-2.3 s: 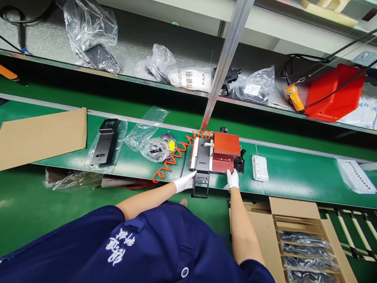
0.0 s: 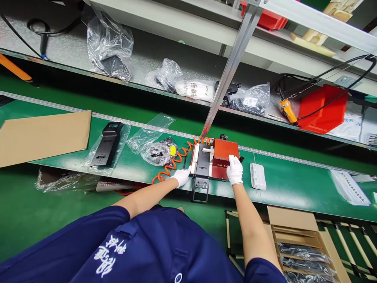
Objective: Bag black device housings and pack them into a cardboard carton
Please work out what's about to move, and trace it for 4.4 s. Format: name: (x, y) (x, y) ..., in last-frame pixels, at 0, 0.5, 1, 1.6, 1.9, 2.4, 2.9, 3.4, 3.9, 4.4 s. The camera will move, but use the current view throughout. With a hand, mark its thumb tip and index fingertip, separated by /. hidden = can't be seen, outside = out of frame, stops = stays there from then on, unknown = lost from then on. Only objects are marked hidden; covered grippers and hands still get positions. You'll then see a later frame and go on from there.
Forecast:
black device housing: (203, 171) (203, 171) (203, 171) (203, 171) (203, 171) (202, 182) (208, 213) (182, 184) (175, 171) (172, 156)
clear plastic bag: (150, 133) (150, 133) (150, 133) (150, 133) (150, 133) (150, 133) (144, 127) (127, 128) stops
right hand: (231, 166)/(229, 156) (231, 166)/(229, 156) (231, 166)/(229, 156) (231, 166)/(229, 155) (226, 176)/(230, 168) (201, 212)/(203, 206) (210, 251)/(212, 245) (176, 219)/(182, 214) (203, 169)/(206, 162) (195, 124)/(204, 104)

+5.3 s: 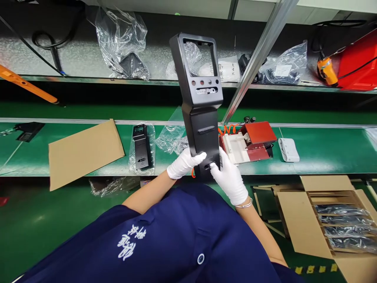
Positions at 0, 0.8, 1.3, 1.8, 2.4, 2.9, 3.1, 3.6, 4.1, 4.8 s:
black device housing: (201, 110) (187, 112) (221, 140) (227, 152) (213, 150) (204, 148) (207, 145) (218, 146) (209, 145) (224, 162)
clear plastic bag: (172, 132) (172, 132) (172, 132) (168, 132) (164, 133) (164, 133) (164, 133) (164, 133) (164, 133) (167, 139)
left hand: (208, 152)/(212, 147) (201, 143)/(204, 135) (180, 143)/(181, 138) (172, 154)/(171, 153) (164, 115)/(179, 112) (166, 123)/(174, 123) (177, 136)/(181, 132) (185, 138)/(189, 136) (219, 168)/(218, 172) (165, 160)/(166, 158)
right hand: (213, 164)/(216, 148) (211, 166)/(212, 156) (223, 170)/(221, 160) (232, 179)/(225, 175) (227, 180)/(229, 175) (229, 176)/(230, 151) (245, 146)/(247, 132) (268, 143)/(261, 139) (234, 161)/(225, 159) (256, 186)/(255, 183)

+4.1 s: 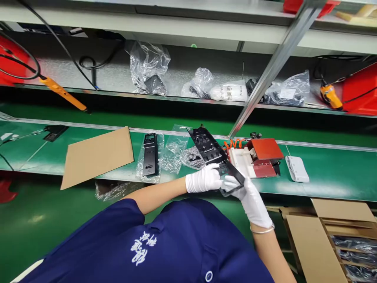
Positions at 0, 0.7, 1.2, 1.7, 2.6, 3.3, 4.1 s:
black device housing: (216, 157) (228, 174) (241, 179) (255, 183) (256, 189) (257, 188) (243, 186)
clear plastic bag: (175, 149) (174, 148) (174, 148) (186, 141) (196, 143) (195, 145) (199, 143)
left hand: (226, 181)/(224, 184) (170, 169)/(171, 167) (174, 168)/(173, 166) (201, 151)/(200, 153) (213, 150)/(215, 142) (213, 149)/(215, 140) (199, 140)/(200, 135)
right hand: (240, 175)/(231, 172) (263, 202)/(261, 199) (279, 216)/(276, 211) (302, 233)/(299, 226) (314, 233)/(303, 218) (316, 233)/(306, 222) (323, 240)/(303, 218)

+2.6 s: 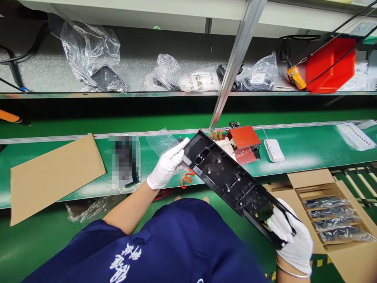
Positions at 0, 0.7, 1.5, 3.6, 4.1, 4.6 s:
black device housing: (233, 183) (232, 183) (217, 186) hidden (207, 196) (244, 220)
clear plastic bag: (165, 145) (163, 149) (173, 146) (149, 146) (155, 154) (162, 183)
left hand: (182, 151)/(187, 140) (180, 150)/(185, 139) (165, 142)/(167, 136) (189, 170)/(187, 158) (176, 162)/(178, 165) (187, 186)/(185, 193)
right hand: (287, 213)/(277, 201) (288, 214)/(280, 205) (292, 226)/(275, 207) unknown

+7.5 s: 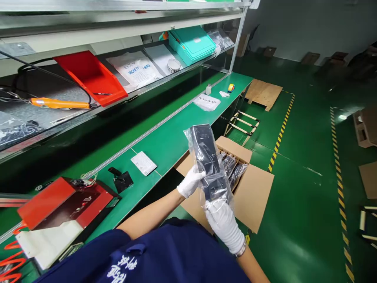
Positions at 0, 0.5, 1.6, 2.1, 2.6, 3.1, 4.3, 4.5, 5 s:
black device housing: (209, 164) (209, 160) (208, 164) (223, 184) (208, 162) (205, 160) (206, 162) stops
clear plastic bag: (209, 167) (210, 165) (207, 167) (221, 187) (207, 164) (205, 160) (206, 162) stops
left hand: (207, 173)/(206, 166) (209, 162)/(206, 155) (208, 168)/(209, 163) (220, 198)/(218, 189) (206, 167)/(203, 164) (204, 163)/(202, 160) (206, 167)/(203, 164) (206, 168)/(204, 166) (206, 170)/(205, 164)
right hand: (211, 213)/(206, 205) (233, 206)/(229, 199) (204, 191)/(205, 184) (212, 211)/(214, 205) (202, 196)/(202, 191) (208, 204)/(206, 202) (209, 197)/(207, 196) (209, 197)/(207, 195) (211, 195)/(209, 194)

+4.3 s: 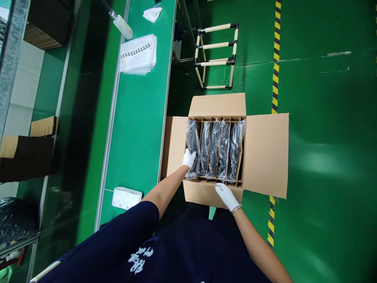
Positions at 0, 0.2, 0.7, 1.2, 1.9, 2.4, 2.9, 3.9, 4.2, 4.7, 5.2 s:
left hand: (196, 152)/(192, 151) (197, 153)/(194, 151) (198, 156)/(195, 149) (196, 163)/(197, 155) (194, 142)/(195, 133) (192, 142)/(193, 133) (202, 140)/(209, 139) (200, 138)/(207, 136) (204, 136)/(211, 131) (205, 135)/(210, 131) (206, 140)/(214, 139)
right hand: (216, 188)/(214, 184) (217, 187)/(214, 183) (217, 184)/(215, 181) (215, 166)/(213, 161) (208, 142)/(207, 135) (209, 146)/(206, 136) (208, 147)/(202, 140) (209, 143)/(214, 133) (211, 143)/(213, 135) (208, 144)/(206, 138) (219, 145)/(221, 137)

